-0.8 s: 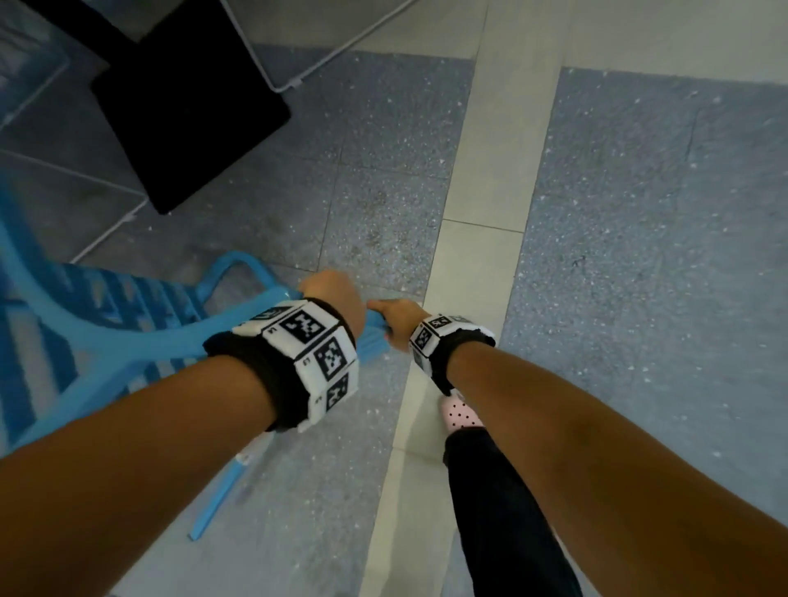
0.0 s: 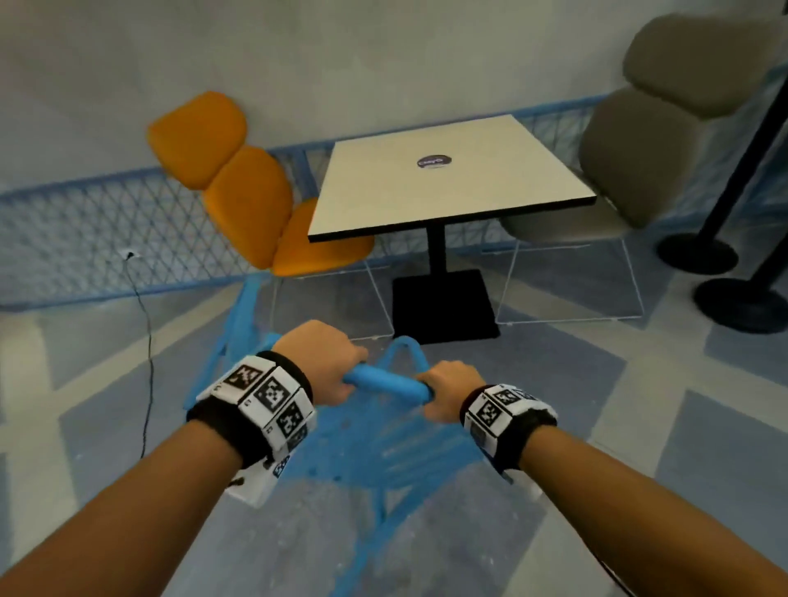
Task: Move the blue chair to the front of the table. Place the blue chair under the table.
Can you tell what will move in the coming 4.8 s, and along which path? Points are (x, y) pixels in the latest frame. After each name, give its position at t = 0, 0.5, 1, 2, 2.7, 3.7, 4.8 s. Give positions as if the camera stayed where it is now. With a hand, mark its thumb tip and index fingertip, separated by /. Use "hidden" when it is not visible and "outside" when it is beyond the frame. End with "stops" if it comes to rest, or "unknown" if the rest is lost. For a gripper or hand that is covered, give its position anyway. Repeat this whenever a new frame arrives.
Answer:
blue slatted chair: (363, 431) (227, 476) (189, 534) (307, 536) (417, 424) (450, 297) (457, 290)
left hand: (359, 378)/(359, 361) (186, 503)/(152, 518) outside outside (378, 490)/(375, 477) (396, 341)/(395, 341) (405, 337)/(402, 310)
right hand: (421, 406)/(412, 396) (309, 375)/(307, 366) (295, 469)/(290, 460) (406, 551)/(402, 535) (526, 467)/(518, 463) (502, 325)/(495, 325) (505, 323)/(498, 317)

